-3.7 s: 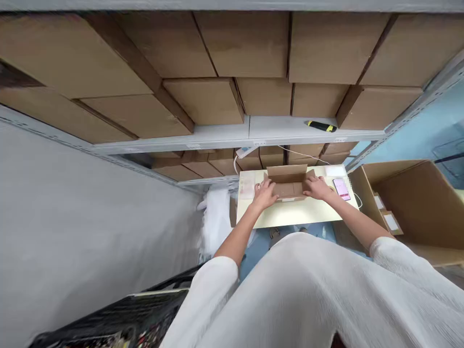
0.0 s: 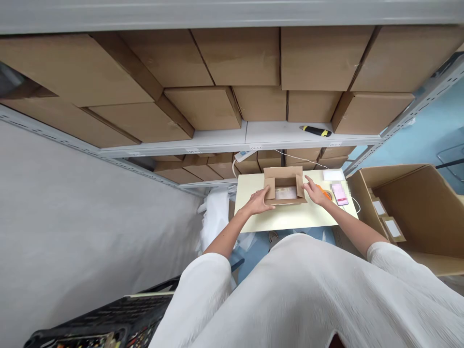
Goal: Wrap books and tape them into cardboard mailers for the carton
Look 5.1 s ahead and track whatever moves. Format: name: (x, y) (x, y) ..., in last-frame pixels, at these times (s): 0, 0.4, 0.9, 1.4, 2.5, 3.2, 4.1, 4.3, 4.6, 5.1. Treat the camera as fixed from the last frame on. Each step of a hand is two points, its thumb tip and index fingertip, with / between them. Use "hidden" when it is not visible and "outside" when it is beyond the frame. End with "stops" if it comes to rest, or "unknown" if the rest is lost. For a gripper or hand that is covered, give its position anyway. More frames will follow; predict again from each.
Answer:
orange and blue tape dispenser: (326, 194) (326, 194) (326, 194) (326, 194) (320, 187) (287, 179) (294, 179) (294, 179) (293, 180) (287, 179)
left hand: (274, 206)/(269, 185) (270, 192)/(267, 179) (270, 193)/(269, 177) (270, 196)/(276, 189) (275, 199)/(276, 189) (275, 198)/(277, 188) (284, 177)/(279, 175) (285, 178)/(279, 175) (282, 181)/(276, 174) (271, 181)/(261, 175)
right hand: (305, 184)/(305, 174) (301, 183)/(301, 176) (296, 181)/(296, 173) (304, 190)/(302, 187) (327, 186)/(325, 188) (287, 187)/(293, 178) (295, 189)/(298, 181) (295, 189)/(298, 181) (295, 189)/(298, 181) (294, 189)/(293, 182)

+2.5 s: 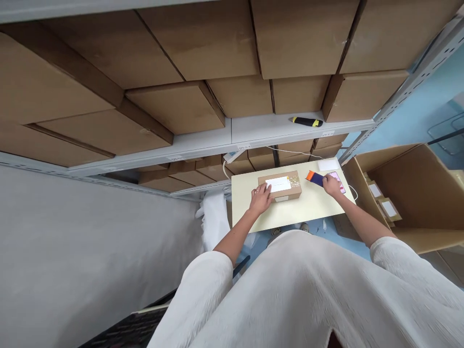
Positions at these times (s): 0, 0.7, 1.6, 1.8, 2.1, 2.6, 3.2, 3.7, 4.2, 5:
orange and blue tape dispenser: (316, 179) (278, 175) (287, 175) (288, 175) (287, 175) (280, 176) stops
left hand: (272, 196)/(272, 186) (272, 196)/(273, 185) (278, 174)/(273, 172) (279, 175)/(273, 172) (277, 178)/(269, 172) (265, 179)/(254, 174) (247, 186)/(236, 183) (253, 189)/(244, 188) (259, 189)/(254, 186) (271, 195)/(267, 177)
right hand: (323, 178)/(322, 179) (283, 183)/(287, 173) (291, 184)/(293, 175) (291, 185)/(294, 176) (291, 185)/(293, 176) (290, 185)/(288, 178) stops

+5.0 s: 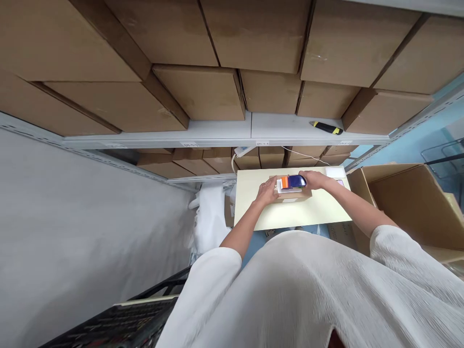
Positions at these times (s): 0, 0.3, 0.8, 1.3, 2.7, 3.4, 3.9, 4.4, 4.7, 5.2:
orange and blue tape dispenser: (293, 182) (315, 180) (330, 182) (316, 185) (302, 142) (289, 128) (291, 125) stops
left hand: (280, 196)/(278, 177) (280, 195)/(279, 177) (279, 194)/(277, 177) (279, 195)/(278, 177) (280, 195)/(281, 179) (280, 196)/(282, 182) (286, 194)/(290, 180) (322, 188)/(324, 178) (328, 188)/(328, 179) (327, 188)/(326, 180)
right hand: (304, 188)/(301, 181) (326, 186)/(323, 179) (341, 187)/(335, 181) (327, 190)/(319, 182) (311, 148)/(309, 142) (294, 133)/(295, 122) (332, 170)/(331, 162) (350, 180)/(346, 180) (344, 178)/(339, 179) (324, 174)/(326, 173)

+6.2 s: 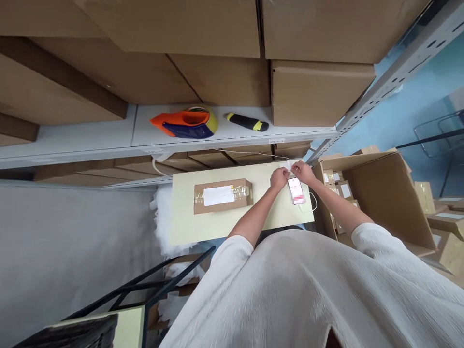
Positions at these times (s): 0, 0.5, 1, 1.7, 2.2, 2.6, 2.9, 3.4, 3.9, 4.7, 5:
small cardboard mailer box: (223, 195) (223, 195) (223, 195) (223, 195) (223, 195) (223, 195) (226, 200) (227, 199) (227, 197) (225, 197) (235, 193)
white shipping label: (289, 168) (290, 169) (277, 169) (251, 185) (218, 199) (219, 195) (223, 196) (224, 196) (223, 196) (223, 195) (233, 191)
left hand: (289, 173)/(289, 175) (280, 174)/(279, 176) (268, 173)/(268, 175) (239, 184)/(233, 174) (199, 201)/(201, 189) (202, 202)/(196, 192) (207, 201)/(202, 194) (207, 202)/(210, 196) (216, 211)/(220, 194) (213, 211)/(202, 195) (222, 208)/(212, 191)
right hand: (293, 170)/(292, 171) (313, 169)/(311, 169) (317, 168)/(315, 168) (258, 185)/(260, 184) (227, 199)/(230, 194) (227, 197)/(230, 186) (234, 196)/(235, 185) (235, 196)/(234, 188) (218, 213)/(224, 192) (236, 202)/(245, 187) (249, 200)/(256, 185)

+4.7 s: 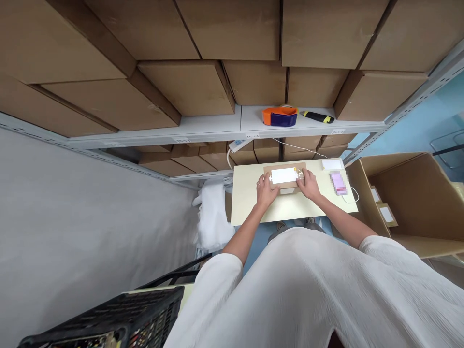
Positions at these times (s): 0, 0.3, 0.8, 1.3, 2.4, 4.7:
small cardboard mailer box: (285, 178) (296, 173) (353, 169) (417, 183) (390, 224) (367, 224)
white shipping label: (284, 175) (298, 170) (365, 166) (434, 181) (394, 222) (367, 224)
left hand: (278, 187)/(269, 173) (288, 183)/(281, 168) (336, 178)/(333, 163) (392, 186)/(393, 172) (379, 222)/(370, 218) (360, 223)/(360, 222)
right hand: (298, 179)/(302, 169) (310, 176)/(313, 166) (366, 174)/(368, 165) (426, 193)/(428, 185) (398, 223)/(405, 221) (371, 225)/(373, 228)

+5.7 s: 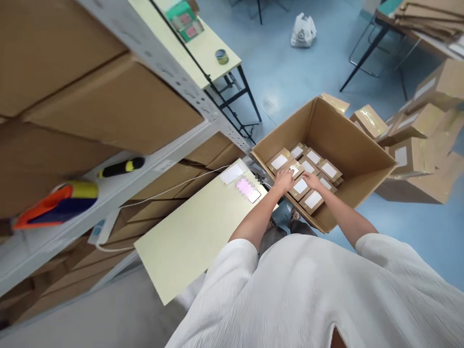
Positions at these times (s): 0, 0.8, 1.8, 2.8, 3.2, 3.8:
left hand: (292, 179)/(295, 172) (206, 241)/(205, 229) outside outside outside outside
right hand: (302, 177)/(300, 176) (227, 214)/(223, 214) outside outside outside outside

